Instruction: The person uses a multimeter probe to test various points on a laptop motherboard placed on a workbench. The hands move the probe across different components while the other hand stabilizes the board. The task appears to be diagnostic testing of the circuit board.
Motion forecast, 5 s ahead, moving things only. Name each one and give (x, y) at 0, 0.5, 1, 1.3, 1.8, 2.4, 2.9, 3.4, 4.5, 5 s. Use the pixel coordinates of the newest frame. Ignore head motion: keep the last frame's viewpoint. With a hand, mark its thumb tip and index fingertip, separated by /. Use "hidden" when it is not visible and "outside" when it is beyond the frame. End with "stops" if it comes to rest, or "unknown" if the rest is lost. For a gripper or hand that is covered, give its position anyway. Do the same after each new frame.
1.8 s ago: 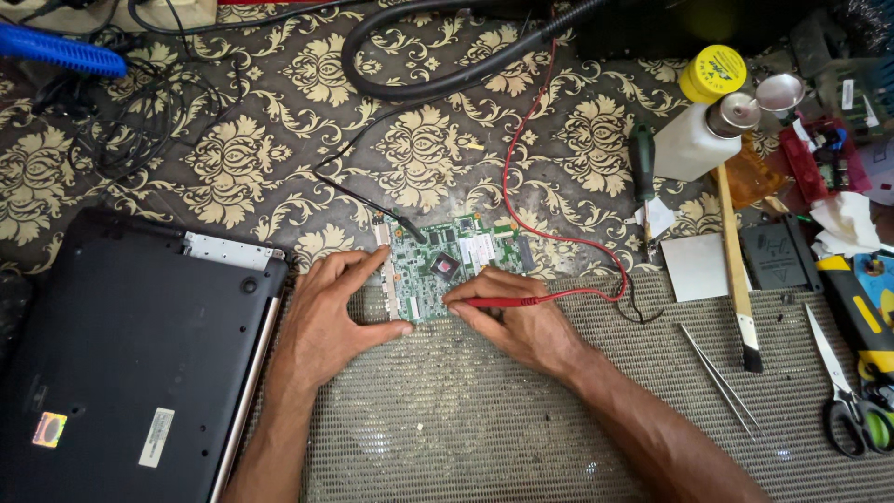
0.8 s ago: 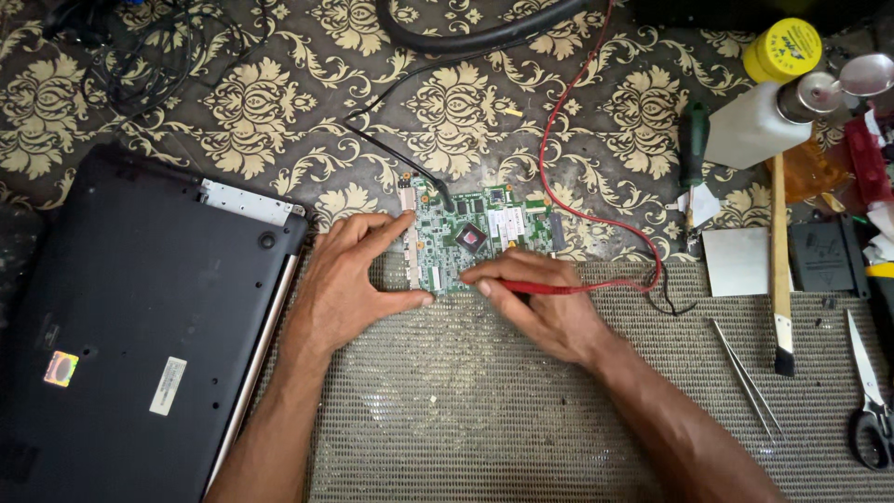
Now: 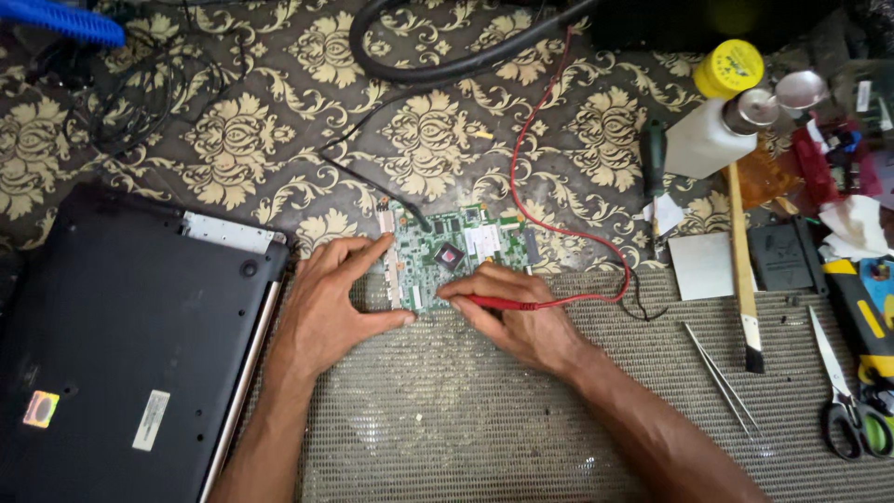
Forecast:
red multimeter probe: (499, 303) (500, 301) (501, 301) (499, 301) (499, 300) (510, 252) (507, 254) stops
right hand: (454, 299)/(441, 295) (454, 298)/(442, 294) (456, 296)/(443, 294) (455, 297)/(444, 295) (456, 295)/(445, 296) (474, 254)/(476, 271) (468, 258)/(476, 275) (467, 272)/(476, 285) stops

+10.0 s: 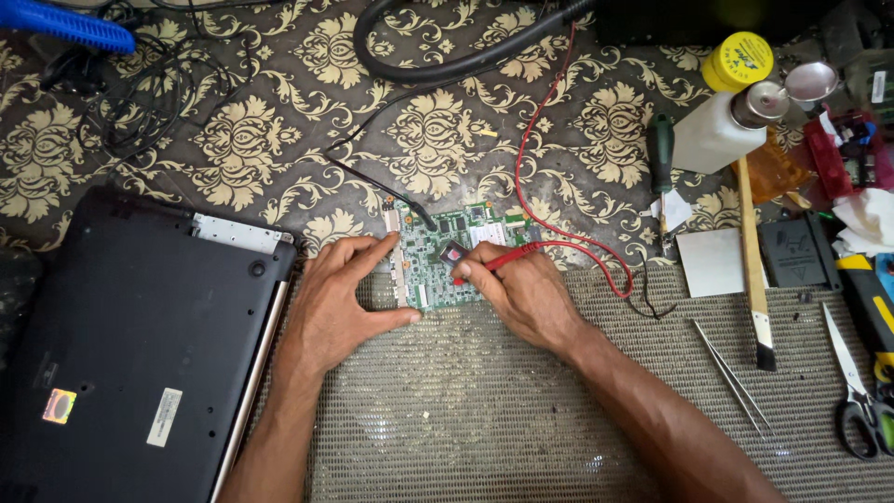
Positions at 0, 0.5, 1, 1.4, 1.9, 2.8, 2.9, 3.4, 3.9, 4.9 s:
right hand: (462, 266)/(470, 282) (465, 264)/(469, 278) (463, 264)/(471, 281) (463, 266)/(472, 282) (463, 265)/(472, 282) (452, 268)/(461, 282) (451, 265)/(460, 281) (453, 265)/(464, 279) (456, 265)/(464, 280) (468, 283)/(463, 276)

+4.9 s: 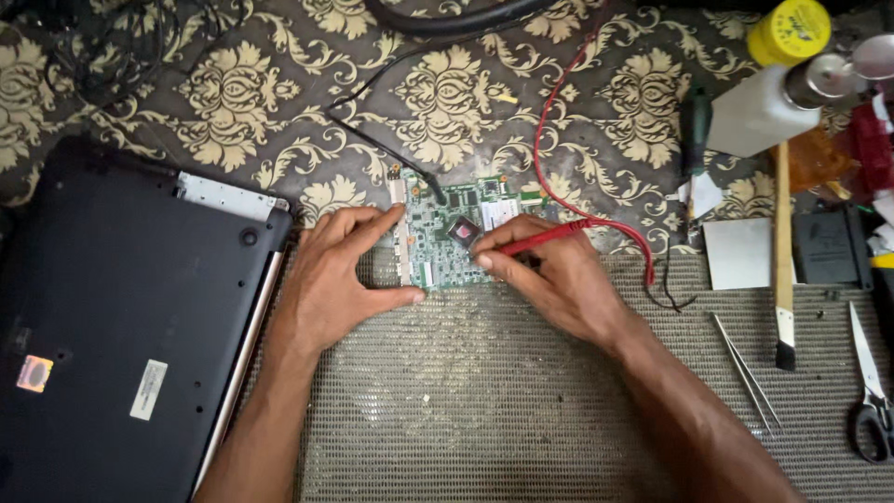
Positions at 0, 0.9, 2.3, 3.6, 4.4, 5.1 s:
red multimeter probe: (531, 242) (512, 250) (507, 248) (605, 301) (572, 267) (585, 272)
right hand: (480, 260)/(475, 251) (464, 274)/(467, 272) (468, 273)/(465, 267) (553, 275)/(532, 271) (542, 265)/(539, 239) (558, 260)/(546, 246)

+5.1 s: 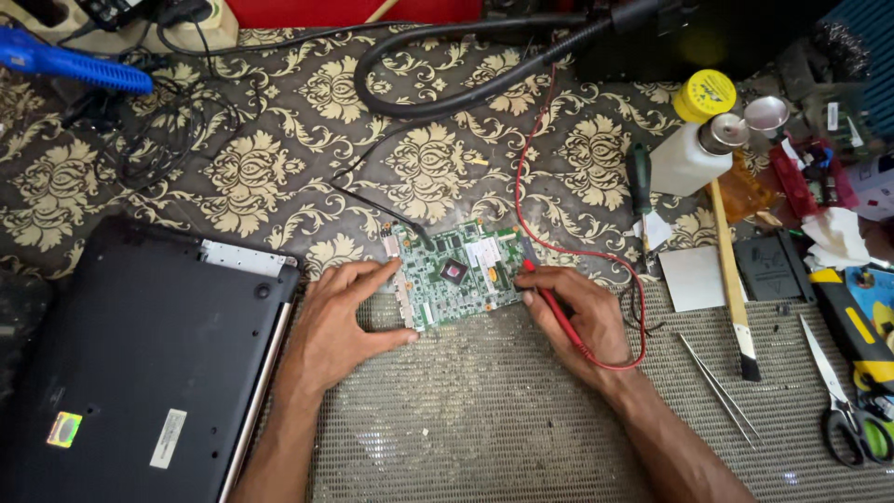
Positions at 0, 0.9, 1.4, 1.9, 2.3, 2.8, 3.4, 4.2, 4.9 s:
red multimeter probe: (555, 307) (554, 309) (536, 341) (561, 318) (564, 314) stops
right hand: (531, 299)/(519, 287) (532, 296)/(517, 286) (505, 319)/(486, 321) (537, 300)/(525, 295) (540, 298)/(531, 295) (542, 296)/(530, 294) (543, 297)/(532, 293) (539, 297)/(526, 292) (540, 297)/(525, 289)

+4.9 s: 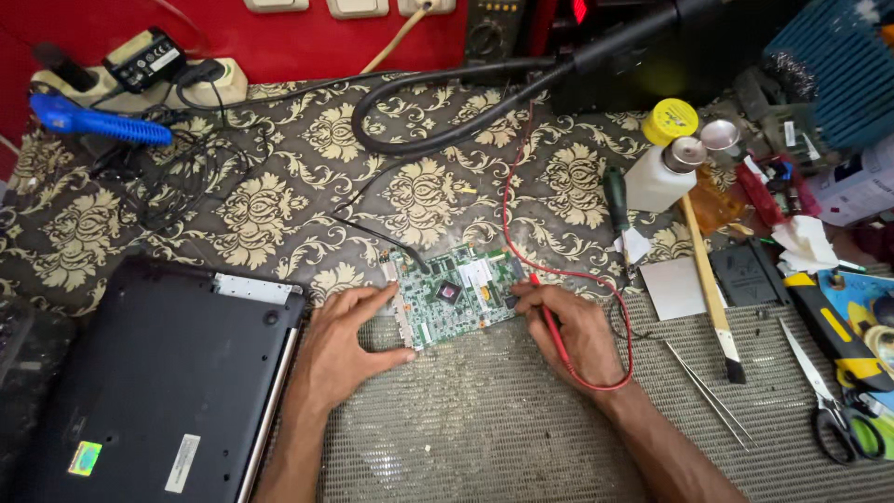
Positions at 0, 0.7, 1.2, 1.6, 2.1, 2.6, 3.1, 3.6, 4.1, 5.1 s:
red multimeter probe: (550, 323) (551, 321) (530, 346) (523, 334) (510, 338) stops
right hand: (528, 312)/(513, 306) (527, 307)/(508, 292) (495, 324)/(463, 321) (471, 320)/(466, 346) (458, 317)/(464, 343) (454, 319)/(464, 344) (458, 323)/(476, 347) (459, 318)/(475, 343) (458, 320)/(476, 344) (452, 315)/(466, 343)

